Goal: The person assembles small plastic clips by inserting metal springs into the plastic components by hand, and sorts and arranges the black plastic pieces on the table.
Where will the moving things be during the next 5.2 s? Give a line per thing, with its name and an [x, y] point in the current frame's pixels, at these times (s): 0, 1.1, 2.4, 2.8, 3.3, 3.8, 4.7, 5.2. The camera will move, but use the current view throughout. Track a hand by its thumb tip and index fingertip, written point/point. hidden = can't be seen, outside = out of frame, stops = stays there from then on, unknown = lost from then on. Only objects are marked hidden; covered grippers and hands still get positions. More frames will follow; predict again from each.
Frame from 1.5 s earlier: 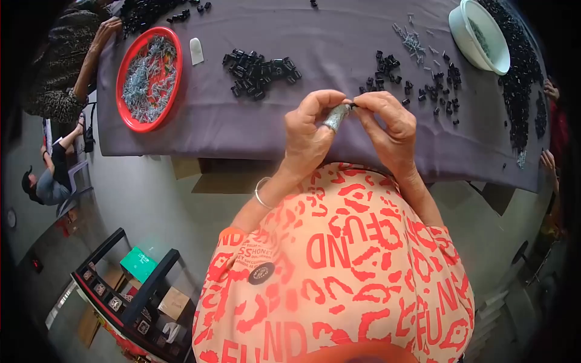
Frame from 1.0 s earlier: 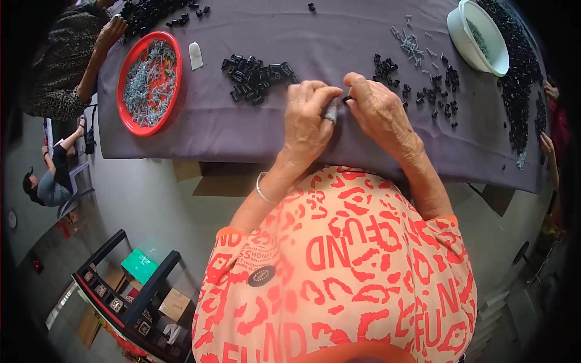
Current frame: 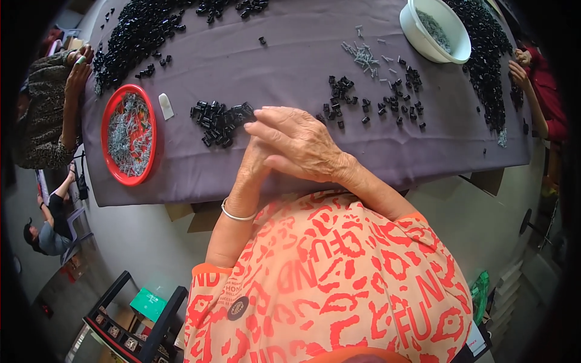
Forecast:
black plastic clip half: hidden hidden hidden hidden [312, 118] [311, 128] [312, 145] [301, 136]
small metal spring: hidden hidden hidden hidden [327, 116] [315, 130] [314, 145] [307, 134]
black plastic clip half: hidden hidden hidden [321, 128] [321, 128] [321, 128] [321, 128] [314, 115]
left hand: [292, 137]/[289, 124] [241, 117]/[239, 108] [323, 111]/[321, 100] [317, 108]/[315, 97] [300, 123]/[305, 111] [305, 135]/[307, 123] [305, 148]/[307, 143] [286, 144]/[295, 131]
right hand: [269, 159]/[254, 126] [310, 94]/[307, 85] [387, 99]/[388, 93] [380, 79]/[381, 76] [335, 115]/[334, 110] [324, 129]/[321, 126] [323, 146]/[323, 142] [320, 117]/[318, 108]

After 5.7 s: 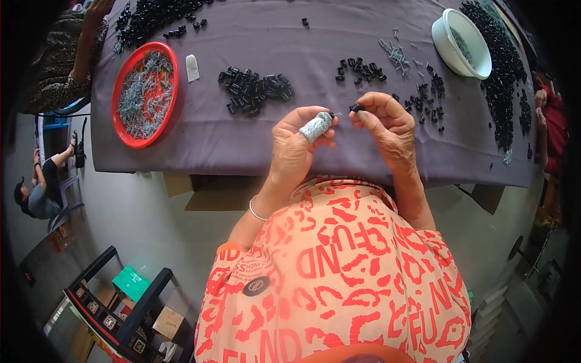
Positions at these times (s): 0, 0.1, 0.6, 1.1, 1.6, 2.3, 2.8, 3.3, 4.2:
black plastic clip half: [331, 114] [334, 115] [341, 121] [339, 122] [339, 124] [339, 125] [340, 125] [341, 125] [336, 123]
small metal spring: [338, 114] [341, 115] [347, 120] [345, 122] [345, 123] [345, 123] [345, 123] hidden hidden
black plastic clip half: [356, 108] [355, 112] [357, 121] [355, 123] [358, 123] [363, 119] [355, 122] [349, 124] [342, 123]
left hand: [318, 119]/[325, 111] [323, 118]/[328, 111] [334, 123]/[334, 116] stops
right hand: [360, 115]/[357, 102] [361, 119]/[358, 107] [359, 128]/[359, 116] [359, 128]/[359, 116] [365, 124]/[358, 112] [366, 121]/[361, 112] [359, 126]/[359, 116] [353, 130]/[352, 119] [348, 128]/[347, 119]

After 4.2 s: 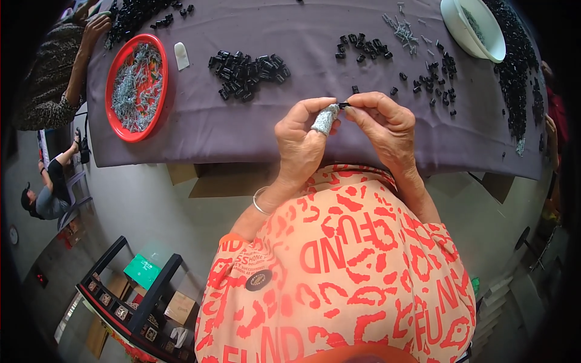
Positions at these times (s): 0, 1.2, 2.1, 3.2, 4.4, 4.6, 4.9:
black plastic clip half: [344, 105] [337, 96] hidden hidden hidden hidden hidden
small metal spring: hidden hidden hidden hidden hidden [396, 70] [376, 79]
left hand: [331, 114]/[333, 101] [322, 98]/[324, 89] [328, 100]/[328, 88] [259, 73]/[256, 67] [348, 84]/[347, 75] [349, 81]/[348, 74] [326, 79]/[328, 73]
right hand: [351, 111]/[350, 100] [346, 96]/[344, 79] [304, 106]/[300, 72] [415, 65]/[418, 62] [410, 62]/[412, 58] [402, 74]/[402, 67] [378, 85]/[379, 80]

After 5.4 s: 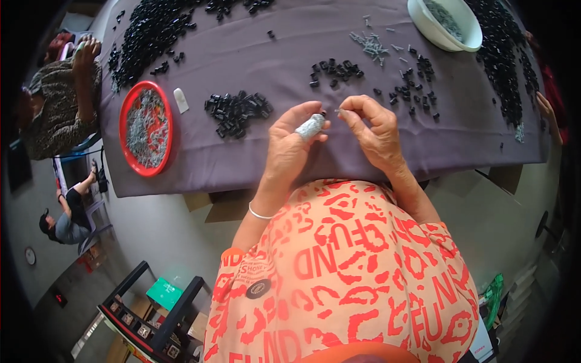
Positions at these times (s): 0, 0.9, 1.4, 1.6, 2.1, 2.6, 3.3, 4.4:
black plastic clip half: [323, 114] [319, 121] [323, 125] [325, 123] [322, 123] [324, 121] [320, 119] [332, 133]
small metal spring: [338, 111] [322, 122] [325, 125] [325, 124] [325, 120] [327, 118] [324, 117] hidden
black plastic clip half: hidden hidden hidden hidden hidden [352, 71] [348, 106] [338, 131]
left hand: [314, 119]/[316, 105] [315, 127]/[309, 113] [316, 128]/[317, 119] [318, 123]/[321, 119] [307, 122]/[310, 121] [310, 120]/[314, 119] [304, 123]/[309, 120] [324, 137]/[324, 131]
right hand: [344, 113]/[344, 108] [330, 123]/[329, 119] [332, 123]/[332, 119] [333, 123]/[333, 119] [354, 85]/[350, 79] [352, 74]/[352, 65] [350, 112]/[343, 97] [346, 139]/[342, 128]

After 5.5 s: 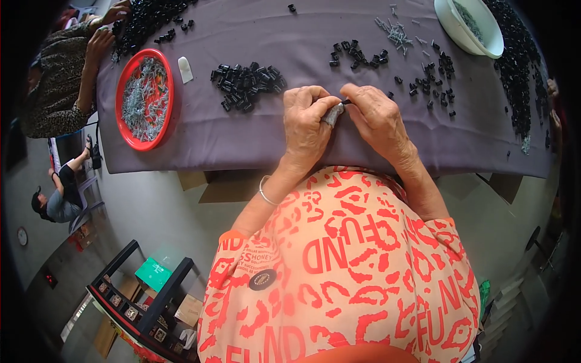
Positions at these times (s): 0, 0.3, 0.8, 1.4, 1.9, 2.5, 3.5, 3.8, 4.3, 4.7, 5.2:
black plastic clip half: [334, 64] [334, 64] [334, 64] [334, 64] [334, 64] hidden hidden [338, 64] [338, 74] [335, 77] [340, 84]
small metal spring: hidden hidden hidden hidden hidden hidden [394, 53] [366, 64] [360, 73] [356, 72] [344, 85]
left hand: [332, 109]/[334, 100] [334, 107]/[334, 103] [334, 108]/[335, 102] [339, 112]/[340, 105] [256, 81]/[253, 70] [331, 53]/[326, 45] [327, 63]/[322, 57] [329, 70]/[328, 64] [328, 77]/[329, 73] [328, 80]/[329, 74] [330, 85]/[334, 80]
right hand: [352, 104]/[346, 92] [350, 108]/[343, 87] [329, 118]/[322, 86] [333, 101]/[327, 78] [370, 74]/[368, 62] [410, 69]/[412, 65] [398, 57]/[398, 49] [371, 68]/[369, 60] [368, 77]/[361, 70] [360, 77]/[359, 70] [351, 84]/[351, 80]

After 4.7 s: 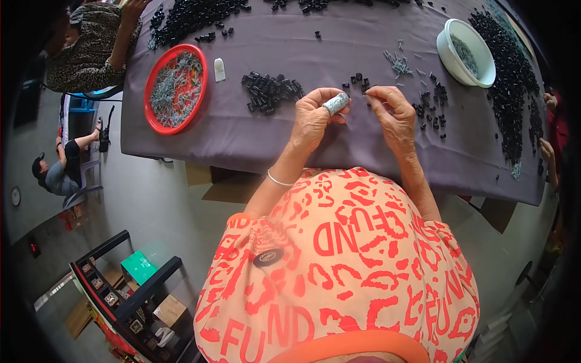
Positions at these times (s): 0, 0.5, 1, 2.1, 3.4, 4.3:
black plastic clip half: [347, 95] [351, 102] [349, 106] [345, 112] [350, 107] [351, 111]
small metal spring: [365, 93] [354, 103] [351, 107] [350, 111] [356, 107] hidden
black plastic clip half: hidden hidden hidden [357, 83] [366, 106] [357, 112]
left hand: [341, 98]/[342, 93] [342, 102]/[346, 99] [343, 109]/[344, 103] [337, 112]/[339, 109] [344, 109]/[344, 103] [345, 118]/[345, 105]
right hand: [368, 98]/[367, 92] [360, 103]/[360, 99] [357, 108]/[358, 104] [363, 83]/[364, 72] [370, 113]/[368, 100] [363, 118]/[362, 108]

